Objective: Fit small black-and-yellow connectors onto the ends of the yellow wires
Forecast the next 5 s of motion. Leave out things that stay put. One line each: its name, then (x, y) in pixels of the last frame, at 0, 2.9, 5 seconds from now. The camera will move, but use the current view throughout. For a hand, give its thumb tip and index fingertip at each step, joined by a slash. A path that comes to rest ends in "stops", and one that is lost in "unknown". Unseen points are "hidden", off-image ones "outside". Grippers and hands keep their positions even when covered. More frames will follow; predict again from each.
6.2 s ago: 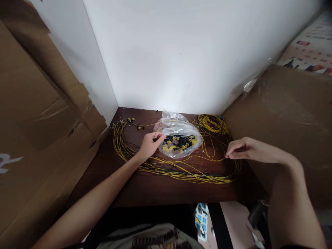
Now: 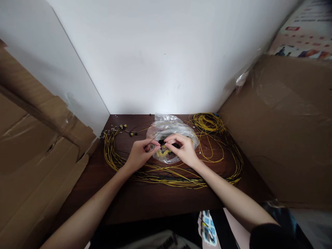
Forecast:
right hand: (167, 145)/(165, 142) (160, 245)/(156, 248) unknown

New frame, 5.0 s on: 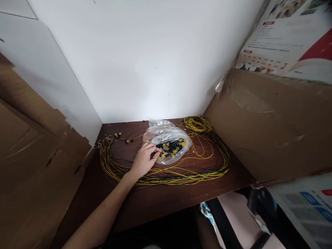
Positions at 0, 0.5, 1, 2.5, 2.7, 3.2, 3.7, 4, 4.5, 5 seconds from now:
thin dark wire: (155, 145) (155, 146) (154, 145) (158, 146) (158, 146) (154, 144) (149, 144) (145, 143) (144, 144) (150, 144)
small black-and-yellow connector: hidden hidden hidden (165, 152) (165, 151) (164, 148) (159, 147) stops
left hand: (160, 152)/(161, 154) (160, 152)/(161, 153) (160, 152)/(162, 153) (162, 155)/(164, 154) (162, 155)/(164, 154) (160, 152)/(162, 152) (158, 148)/(157, 146) (157, 147)/(156, 146) (157, 146)/(155, 145) (160, 149)/(159, 145)

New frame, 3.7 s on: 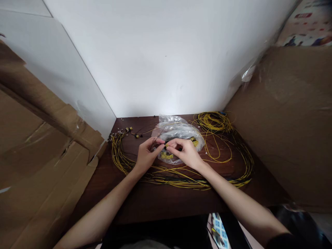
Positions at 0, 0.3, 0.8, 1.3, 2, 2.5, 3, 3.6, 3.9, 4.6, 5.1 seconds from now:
thin dark wire: (155, 140) (151, 140) (150, 140) (156, 141) (157, 144) (154, 143) (153, 141) (154, 131) (159, 128) (164, 123) (162, 134)
small black-and-yellow connector: (166, 145) (165, 145) (164, 145) (166, 145) (165, 147) (163, 146) (164, 145) (135, 137) (129, 138) hidden hidden
left hand: (164, 146)/(164, 143) (164, 145)/(162, 143) (163, 144)/(162, 142) (167, 147)/(166, 143) (165, 148)/(166, 147) (164, 149)/(162, 147) (165, 148)/(163, 143) (145, 135)/(140, 127) (139, 133)/(128, 125) (140, 134)/(123, 120) (166, 150)/(168, 145)
right hand: (168, 148)/(166, 146) (167, 149)/(166, 147) (167, 150)/(166, 148) (169, 148)/(168, 147) (168, 149)/(163, 147) (166, 150)/(162, 149) (166, 148)/(162, 144) (181, 131)/(180, 133) (192, 124)/(190, 125) (185, 129)/(185, 130) (166, 146)/(167, 148)

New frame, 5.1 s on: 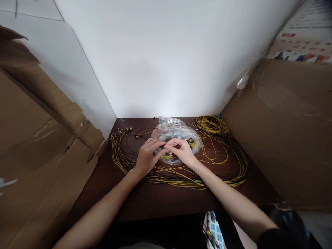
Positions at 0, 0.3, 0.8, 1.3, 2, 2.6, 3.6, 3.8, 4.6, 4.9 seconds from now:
thin dark wire: (162, 135) (161, 128) stops
small black-and-yellow connector: hidden hidden hidden (174, 141) (168, 145) (167, 141) (164, 146) (165, 146) stops
left hand: (166, 150)/(168, 145) (159, 143)/(163, 138) (160, 143)/(163, 139) (160, 142)/(160, 139) (161, 142)/(163, 139) (163, 145)/(165, 141) (163, 148)/(166, 144) (164, 148)/(166, 145) (165, 152)/(171, 142) (167, 154)/(171, 142)
right hand: (166, 146)/(166, 148) (170, 147)/(168, 146) (171, 144)/(168, 143) (174, 140)/(170, 137) (169, 147)/(167, 146) (169, 142)/(167, 140) (167, 146)/(164, 146) stops

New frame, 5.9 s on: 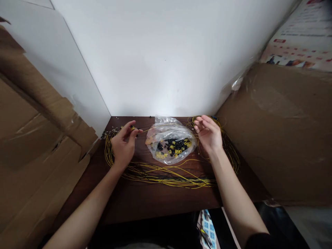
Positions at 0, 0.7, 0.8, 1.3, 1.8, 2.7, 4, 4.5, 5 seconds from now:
thin dark wire: (156, 128) (149, 128) (149, 128) (150, 129) (149, 130) (144, 132) stops
small black-and-yellow connector: (133, 129) (111, 126) (116, 126) hidden hidden hidden hidden hidden hidden
left hand: (137, 130)/(135, 122) (113, 122)/(110, 118) (121, 124)/(117, 118) (139, 135)/(138, 130) (136, 133)/(134, 124) (119, 136)/(121, 130) (120, 130)/(122, 130) (121, 127)/(123, 123) (122, 127)/(121, 125)
right hand: (203, 122)/(203, 117) (239, 125)/(249, 119) (236, 124)/(243, 116) (202, 126)/(202, 119) (189, 132)/(184, 131) (180, 140)/(174, 140) (177, 142)/(171, 142) stops

